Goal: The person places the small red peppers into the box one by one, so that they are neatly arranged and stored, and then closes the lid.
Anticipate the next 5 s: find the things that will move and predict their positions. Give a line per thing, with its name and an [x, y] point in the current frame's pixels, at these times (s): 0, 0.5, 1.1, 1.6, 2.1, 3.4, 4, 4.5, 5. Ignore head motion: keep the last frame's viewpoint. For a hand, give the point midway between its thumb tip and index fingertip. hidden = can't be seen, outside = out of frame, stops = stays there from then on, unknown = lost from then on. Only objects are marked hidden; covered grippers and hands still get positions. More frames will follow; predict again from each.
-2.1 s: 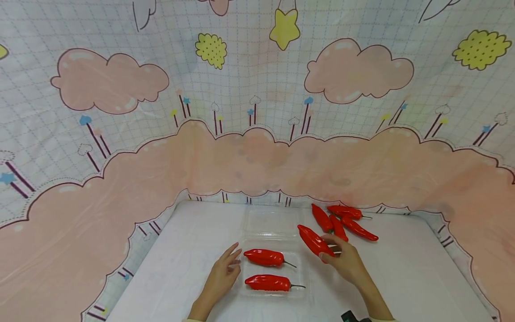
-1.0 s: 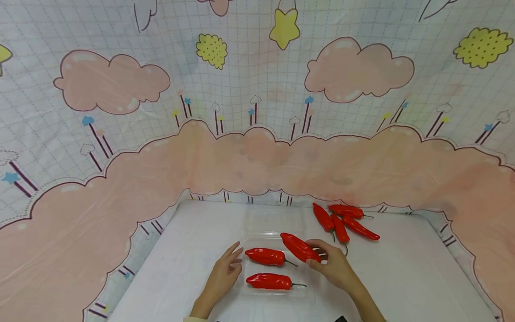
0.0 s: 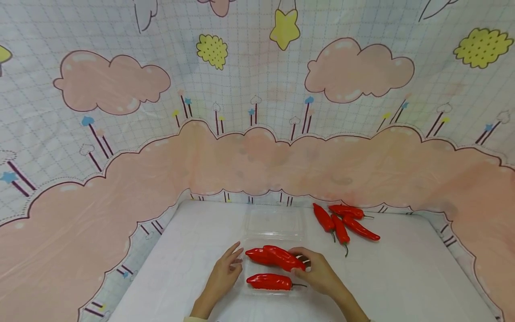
red chili pepper: [284, 259] [280, 261] [277, 264] [274, 267] [270, 267] stops
right hand: [283, 262] [279, 264] [275, 267] [273, 269] [270, 267] [270, 263] [277, 252] [288, 246] [301, 243]

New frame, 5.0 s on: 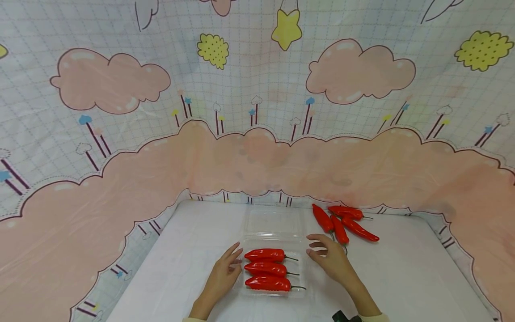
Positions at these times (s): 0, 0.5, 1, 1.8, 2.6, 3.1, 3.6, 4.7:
right hand: [301, 244] [314, 240] [324, 239] [338, 236] [337, 235] [336, 234] [337, 235] [343, 229]

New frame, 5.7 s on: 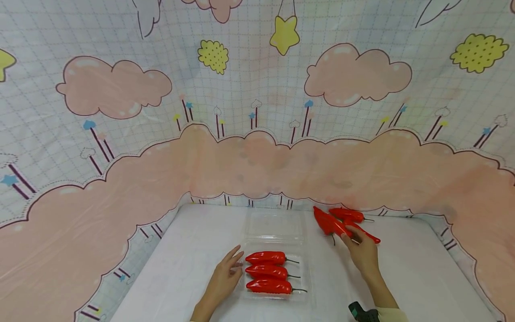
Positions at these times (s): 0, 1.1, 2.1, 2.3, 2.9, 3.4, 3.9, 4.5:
red chili pepper: [335, 225] [316, 229] [299, 237] [295, 241] [285, 248] [278, 251] [274, 256] [270, 259]
right hand: [339, 230] [322, 233] [305, 241] [301, 244] [291, 248] [286, 251] [281, 254] [276, 257]

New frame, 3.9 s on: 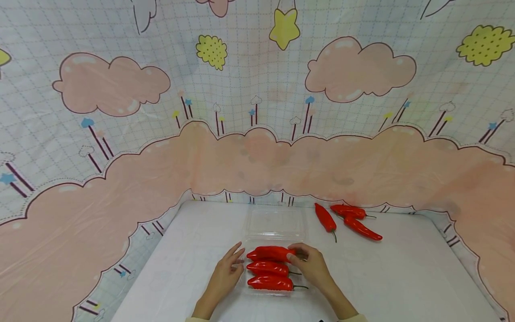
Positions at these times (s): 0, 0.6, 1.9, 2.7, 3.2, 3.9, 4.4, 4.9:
right hand: [282, 252] [277, 255] [286, 248] [303, 241] [311, 239] [324, 236] [335, 234] [345, 234]

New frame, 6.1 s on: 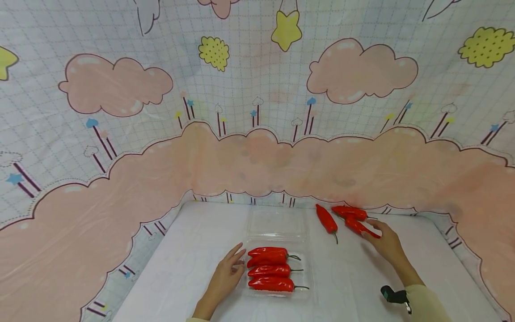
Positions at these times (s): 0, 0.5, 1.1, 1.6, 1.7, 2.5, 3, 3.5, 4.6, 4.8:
right hand: [358, 227] [359, 230] [361, 232] [362, 234] [362, 234] [362, 232] [360, 226] [362, 221] [358, 215] [356, 216]

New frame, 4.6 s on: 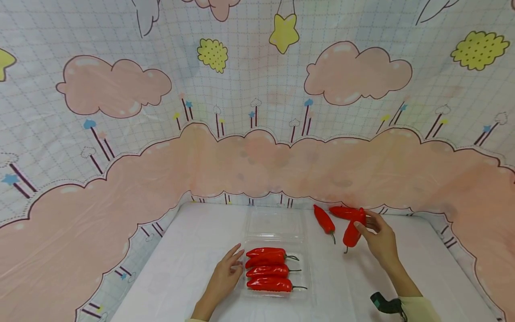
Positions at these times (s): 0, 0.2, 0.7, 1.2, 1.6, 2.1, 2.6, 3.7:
red chili pepper: [354, 230] [352, 230] [346, 231] [339, 232] [333, 234] [321, 237] [310, 239] [281, 252]
right hand: [355, 215] [353, 216] [346, 217] [339, 219] [332, 220] [318, 223] [304, 227] [269, 243]

